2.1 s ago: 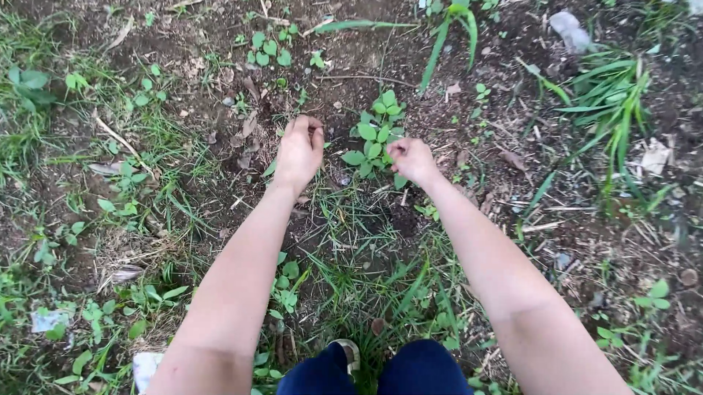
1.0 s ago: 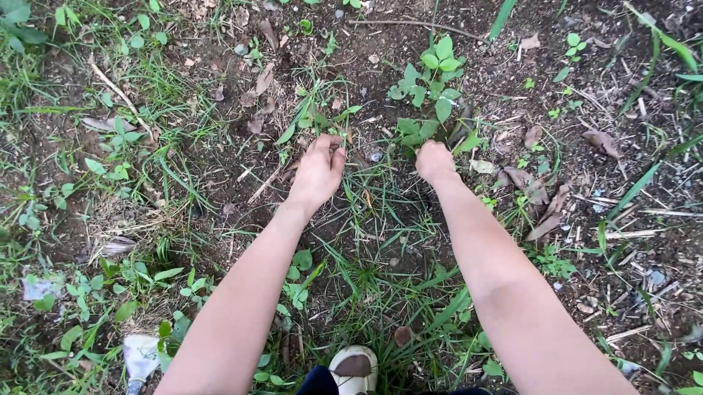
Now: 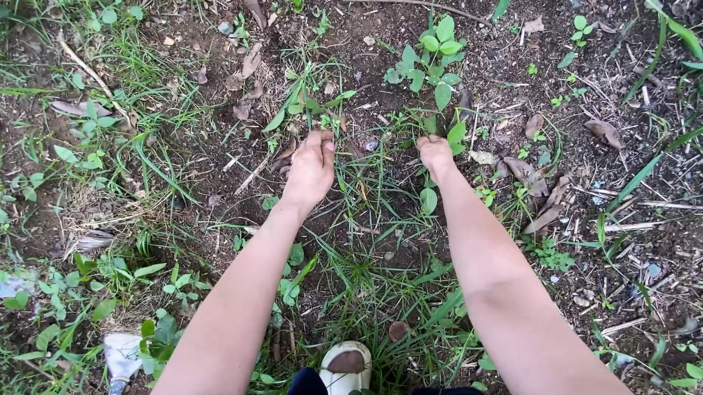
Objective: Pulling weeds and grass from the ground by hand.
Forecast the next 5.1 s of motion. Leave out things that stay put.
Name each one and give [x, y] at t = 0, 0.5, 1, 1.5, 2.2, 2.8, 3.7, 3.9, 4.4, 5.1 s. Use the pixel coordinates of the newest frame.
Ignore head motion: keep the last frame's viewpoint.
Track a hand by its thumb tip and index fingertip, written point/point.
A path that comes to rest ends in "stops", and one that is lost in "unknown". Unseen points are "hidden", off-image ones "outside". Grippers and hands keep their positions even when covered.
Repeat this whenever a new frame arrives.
left hand: [329, 144]/[328, 137] [378, 158]/[384, 154] [387, 146]/[391, 133] [370, 132]/[366, 131] [368, 126]/[364, 131] [380, 138]/[355, 152] [370, 143]/[350, 156] [365, 149]/[348, 154] [361, 155]/[354, 164] [383, 128]/[375, 152]
right hand: [421, 145]/[420, 147] [434, 125]/[433, 133] [446, 118]/[432, 123] [447, 130]/[427, 139] [443, 132]/[425, 137] [434, 139]/[417, 146] [431, 131]/[413, 140] [431, 132]/[412, 141] [424, 142]/[409, 151] [424, 143]/[409, 151]

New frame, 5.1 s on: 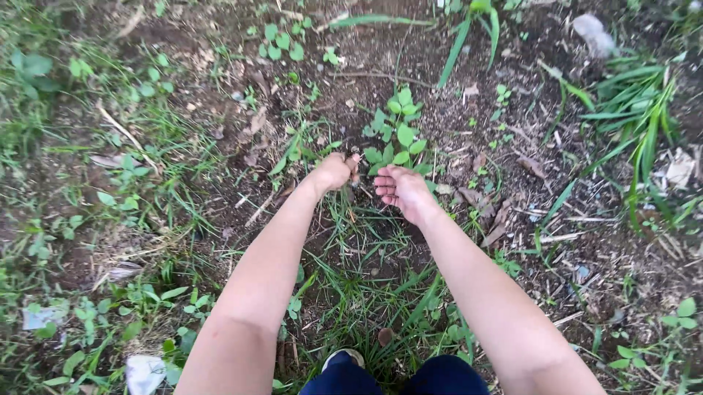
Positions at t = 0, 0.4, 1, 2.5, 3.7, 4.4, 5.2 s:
bunch of grass and weeds: [347, 178] [356, 168] [490, 274] hidden hidden hidden hidden
left hand: [358, 156]/[353, 175] [375, 150]/[367, 176] [558, 302]/[492, 253] unknown
right hand: [391, 165]/[380, 173] [413, 164]/[396, 171] outside/[617, 359] unknown

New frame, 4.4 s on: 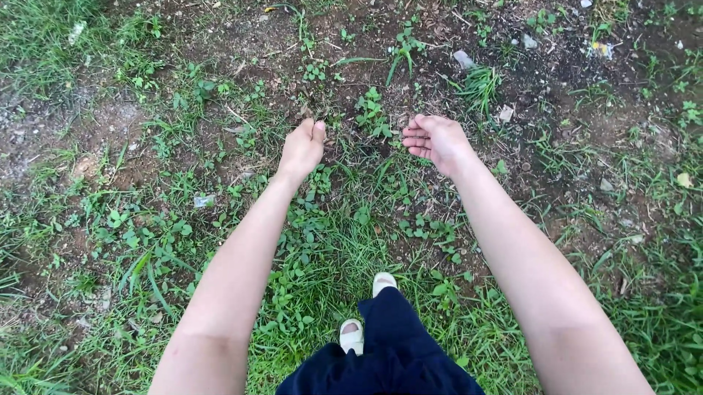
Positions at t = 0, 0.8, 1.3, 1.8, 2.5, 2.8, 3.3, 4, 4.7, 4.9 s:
bunch of grass and weeds: [314, 123] [306, 134] [316, 145] [308, 156] [303, 157] [310, 155] [312, 152] [324, 157] [320, 166] [324, 169]
left hand: [321, 122]/[316, 135] [309, 134]/[311, 148] [323, 144]/[323, 158] [314, 157]/[311, 170] [307, 157]/[306, 165] [317, 156]/[315, 169] [315, 153]/[310, 157] [325, 157]/[322, 165] [321, 165]/[319, 175] [325, 169]/[324, 178]
right hand: [420, 116]/[412, 126] [428, 125]/[423, 135] [430, 133]/[423, 144] [426, 141]/[419, 152] [412, 151]/[406, 160] [400, 153]/[395, 162] [389, 160]/[386, 166] [374, 163]/[372, 168] [369, 179]/[366, 180] [368, 187]/[366, 187]

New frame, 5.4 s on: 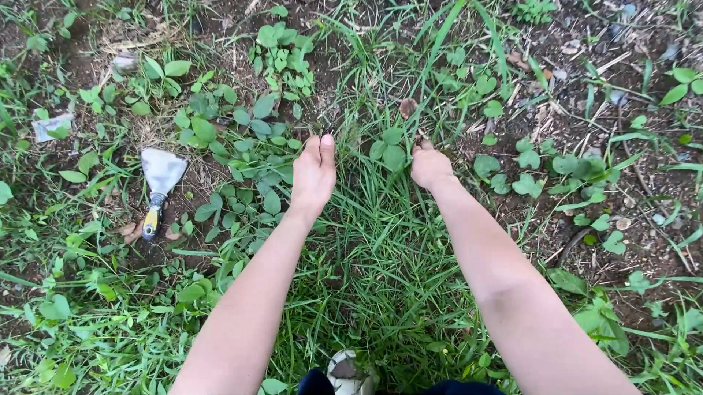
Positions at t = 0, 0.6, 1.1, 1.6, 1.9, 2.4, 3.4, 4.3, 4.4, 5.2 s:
bunch of grass and weeds: [325, 134] [322, 135] [326, 137] [337, 134] [343, 139] [360, 127] [340, 134] [340, 136] [342, 139] [347, 135]
left hand: [328, 136]/[325, 153] [327, 136]/[325, 153] [331, 139]/[329, 155] [339, 137]/[335, 152] [355, 137]/[345, 153] [366, 108]/[377, 128] [350, 122]/[358, 132] [348, 119]/[355, 130] [346, 120]/[356, 129] [332, 82]/[340, 96]
right hand: [421, 166]/[417, 152] [416, 161]/[418, 156] [421, 154]/[418, 156] [420, 169]/[412, 170] [425, 148]/[418, 150] [372, 153]/[370, 152] [400, 146]/[395, 155] [402, 148]/[397, 152] [401, 145]/[396, 149] [348, 115]/[339, 106]

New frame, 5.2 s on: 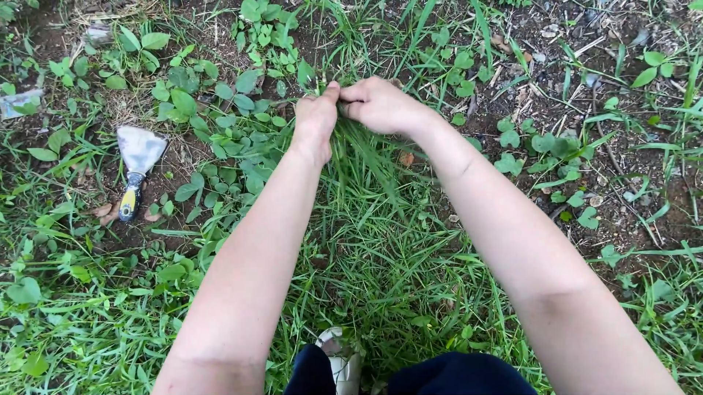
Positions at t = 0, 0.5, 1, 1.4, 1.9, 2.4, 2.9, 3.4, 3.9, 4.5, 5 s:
bunch of grass and weeds: [346, 127] [332, 136] [335, 139] [333, 146] [342, 153] [342, 131] [305, 140] [369, 211] [380, 339] outside hidden
left hand: [333, 81]/[340, 94] [323, 98]/[332, 103] [328, 106]/[337, 111] [327, 115]/[335, 119] [338, 119]/[345, 123] [340, 90]/[346, 98] [283, 83]/[296, 92] [358, 149]/[358, 149] [450, 220]/[464, 183] unknown
right hand: [347, 108]/[339, 101] [386, 137]/[381, 138] [383, 151]/[395, 151] [396, 165]/[394, 159] [376, 142]/[377, 151] [350, 82]/[356, 92] [345, 79]/[342, 90] [322, 136]/[321, 150] unknown

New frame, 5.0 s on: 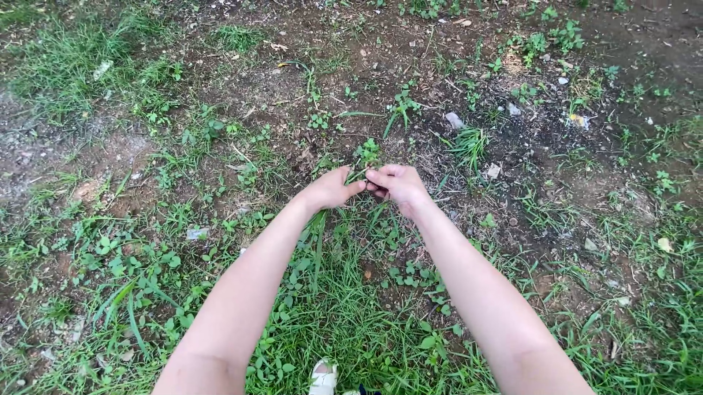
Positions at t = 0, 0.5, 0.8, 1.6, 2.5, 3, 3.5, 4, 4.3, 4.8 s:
bunch of grass and weeds: [327, 208] [328, 209] [332, 213] [321, 206] [379, 175] [429, 142] [488, 137] [522, 121] [524, 116] [513, 103]
left hand: [364, 185]/[354, 177] [369, 183]/[368, 193] [377, 184]/[366, 192] [357, 171]/[343, 186] [386, 133]/[389, 125] [384, 107]/[380, 111] [373, 108]/[367, 110] [381, 109]/[378, 113] [385, 109]/[381, 111] [390, 79]/[381, 77]
right hand: [369, 173]/[371, 179] [358, 174]/[356, 159] [366, 161]/[363, 174] [403, 170]/[399, 166] [373, 160]/[371, 154] [419, 112]/[412, 119] [483, 112]/[478, 119] [515, 93]/[511, 101] [519, 87]/[512, 96] [507, 80]/[502, 87]

